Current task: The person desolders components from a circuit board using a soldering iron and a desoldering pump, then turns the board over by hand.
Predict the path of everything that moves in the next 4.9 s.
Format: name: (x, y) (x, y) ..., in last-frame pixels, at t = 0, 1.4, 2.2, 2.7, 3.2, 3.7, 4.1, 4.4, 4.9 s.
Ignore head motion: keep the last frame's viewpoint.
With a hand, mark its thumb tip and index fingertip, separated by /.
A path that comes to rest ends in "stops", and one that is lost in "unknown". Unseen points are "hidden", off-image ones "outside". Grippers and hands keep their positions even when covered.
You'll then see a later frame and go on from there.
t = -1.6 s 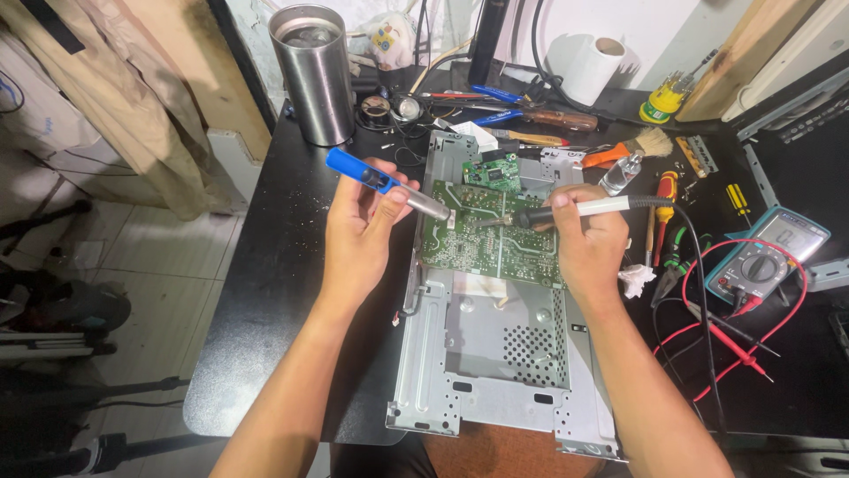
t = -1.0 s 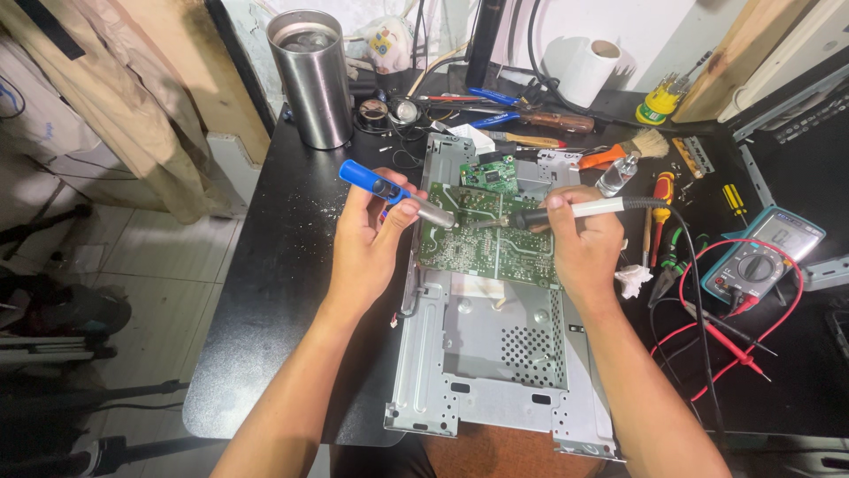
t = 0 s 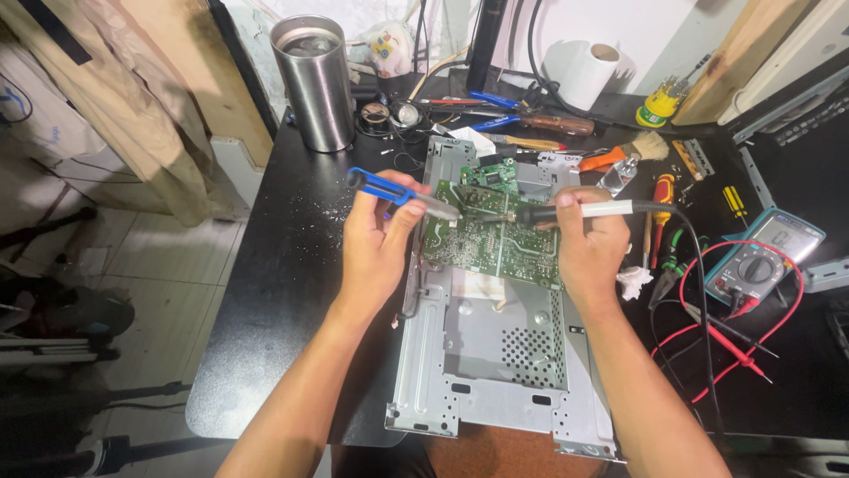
blue and silver desoldering pump: (407, 198) (313, 181) (389, 185) (401, 192) (403, 195) (408, 198) (410, 198) (335, 172) (269, 178)
left hand: (421, 205)/(411, 183) (306, 166)/(312, 148) (395, 190)/(390, 164) (408, 196)/(402, 172) (412, 200)/(407, 178) (418, 204)/(412, 182) (421, 204)/(412, 181) (327, 165)/(334, 145) (234, 165)/(277, 178)

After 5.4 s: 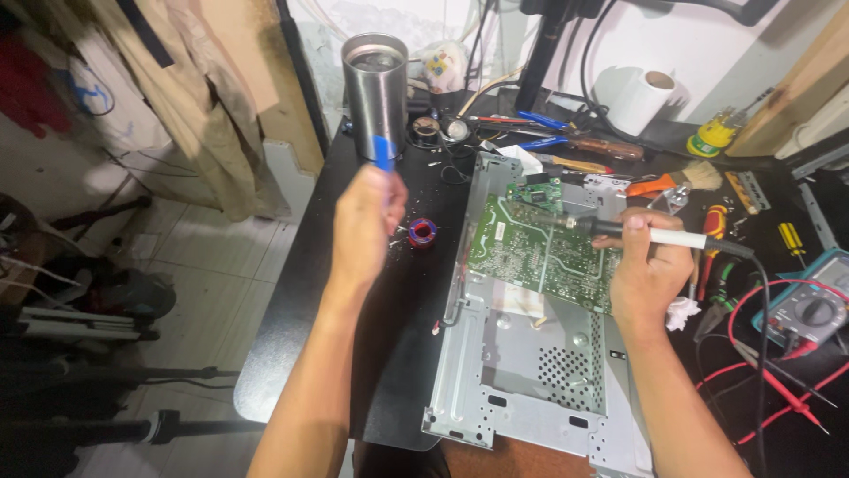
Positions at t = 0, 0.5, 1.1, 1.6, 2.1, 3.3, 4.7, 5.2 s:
blue and silver desoldering pump: (386, 179) (459, 239) (413, 194) (389, 168) (439, 189) (446, 218) (402, 178) (387, 154)
white and black soldering iron: (630, 232) (662, 221) (624, 233) (618, 236) (616, 240) (614, 241) (645, 239) (642, 240)
left hand: (377, 170)/(398, 198) (483, 247)/(473, 236) (418, 182)/(431, 165) (377, 163)/(381, 144) (444, 188)/(439, 170) (447, 219)/(443, 205) (399, 177)/(403, 155) (344, 118)/(383, 142)
right hand: (637, 218)/(632, 218) (671, 209)/(657, 207) (615, 221)/(613, 223) (608, 223)/(604, 229) (604, 226)/(603, 232) (608, 228)/(604, 234) (643, 222)/(636, 227) (645, 224)/(637, 228)

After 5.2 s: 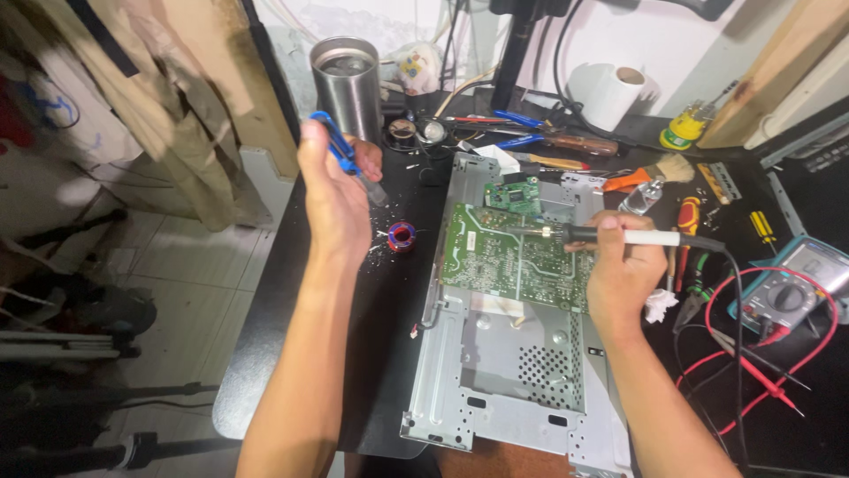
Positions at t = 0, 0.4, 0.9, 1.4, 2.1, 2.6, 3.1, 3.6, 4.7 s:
blue and silver desoldering pump: (350, 162) (333, 174) (309, 168) (379, 178) (419, 204) (430, 218) (431, 222) (434, 225) (322, 209)
white and black soldering iron: (610, 235) (604, 235) (603, 235) (591, 240) (586, 242) (585, 243) (586, 242) (586, 243) (590, 237)
left hand: (303, 127)/(345, 149) (306, 148)/(337, 163) (281, 149)/(316, 153) (382, 176)/(381, 151) (424, 209)/(421, 186) (433, 223)/(430, 201) (436, 228)/(433, 208) (441, 233)/(439, 214) (252, 196)/(325, 204)
right hand: (611, 219)/(605, 223) (607, 218)/(605, 224) (605, 219)/(601, 224) (585, 225)/(584, 231) (577, 229)/(578, 235) (578, 229)/(576, 236) (577, 228)/(576, 234) (577, 229)/(578, 233) (591, 221)/(589, 226)

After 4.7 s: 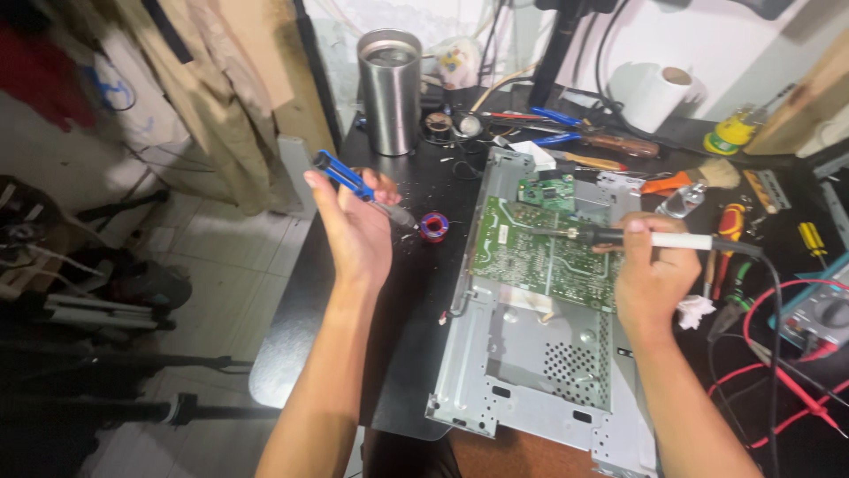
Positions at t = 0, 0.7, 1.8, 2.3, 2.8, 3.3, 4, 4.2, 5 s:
blue and silver desoldering pump: (366, 194) (354, 197) (437, 187) (463, 206) (468, 212) (477, 216) (355, 189) (360, 195) (477, 214)
white and black soldering iron: (633, 238) (637, 239) (625, 243) (627, 244) (625, 244) (626, 243) (654, 234) (656, 234) (677, 212)
left hand: (302, 177)/(369, 189) (344, 189)/(354, 191) (437, 191)/(433, 165) (465, 212)/(463, 190) (473, 217)/(470, 196) (483, 222)/(487, 208) (320, 178)/(351, 177) (308, 188)/(365, 196) (496, 218)/(477, 211)
right hand: (636, 221)/(632, 226) (639, 223)/(637, 226) (619, 226)/(619, 234) (619, 227)/(618, 235) (620, 228)/(619, 234) (620, 228)/(619, 234) (651, 220)/(648, 221) (652, 220)/(649, 220) (656, 209)/(666, 188)

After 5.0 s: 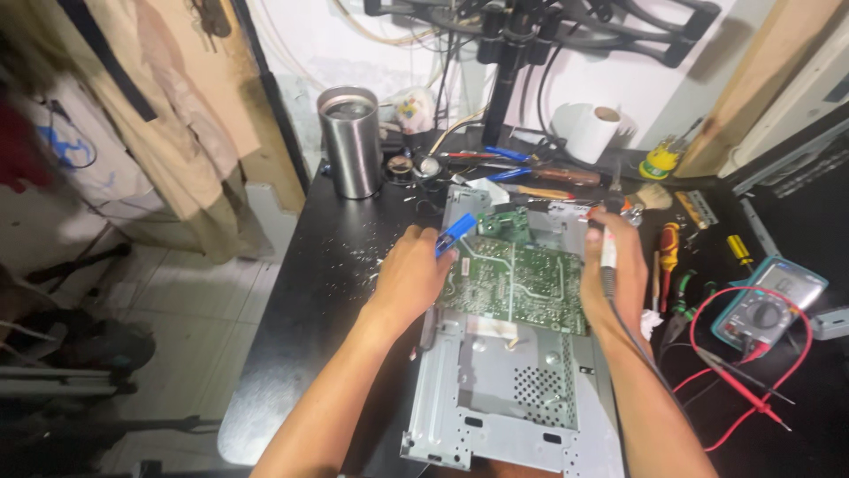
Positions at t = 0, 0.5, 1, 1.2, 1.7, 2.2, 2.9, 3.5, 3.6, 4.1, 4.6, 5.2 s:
blue and silver desoldering pump: (435, 248) (430, 240) (417, 233) (414, 233) (411, 229) (413, 228) (441, 246) (419, 228) (421, 228) (436, 238) (448, 248) (454, 249)
white and black soldering iron: (610, 235) (600, 231) (618, 235) (624, 239) (633, 240) (631, 243) (623, 237) (595, 235) (591, 234) (559, 241) (576, 236) (565, 234)
large green circuit board: (513, 284) (506, 274) (512, 258) (513, 254) (515, 252) (517, 254) (515, 254) (504, 248) (505, 247) (504, 252) (524, 246) (524, 247)
left hand: (453, 251)/(436, 246) (444, 244)/(436, 238) (442, 232)/(443, 218) (443, 232)/(443, 217) (440, 223)/(440, 212) (444, 225)/(442, 213) (458, 228)/(478, 228) (433, 210)/(448, 231) (436, 208)/(448, 235) (452, 217)/(465, 243) (467, 230)/(490, 221) (485, 250)/(487, 220)
right hand: (592, 233)/(599, 214) (568, 243)/(590, 216) (581, 242)/(608, 215) (585, 241)/(614, 217) (591, 241)/(623, 225) (583, 245)/(620, 231) (568, 247)/(611, 227) (538, 260)/(585, 225) (529, 267)/(584, 228) (498, 320)/(546, 237) (509, 313)/(568, 230) (508, 319)/(560, 227)

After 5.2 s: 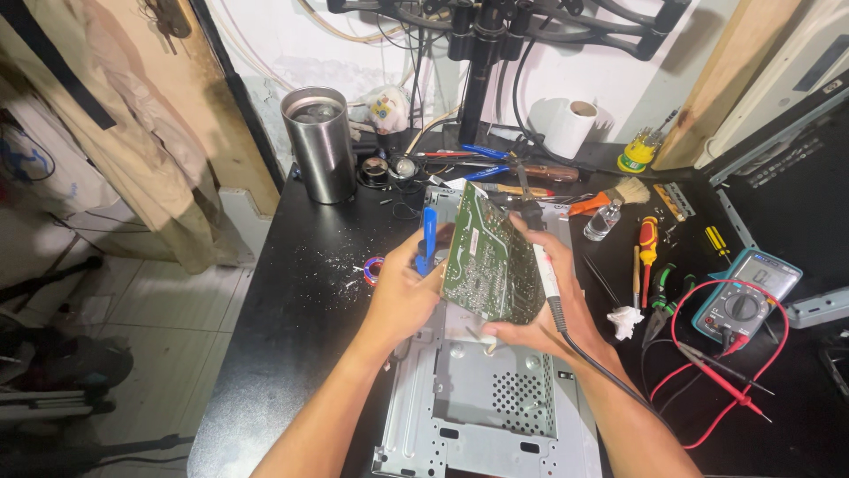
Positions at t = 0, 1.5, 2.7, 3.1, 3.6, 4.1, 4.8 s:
white and black soldering iron: (537, 242) (543, 248) (544, 255) (544, 257) (548, 257) stops

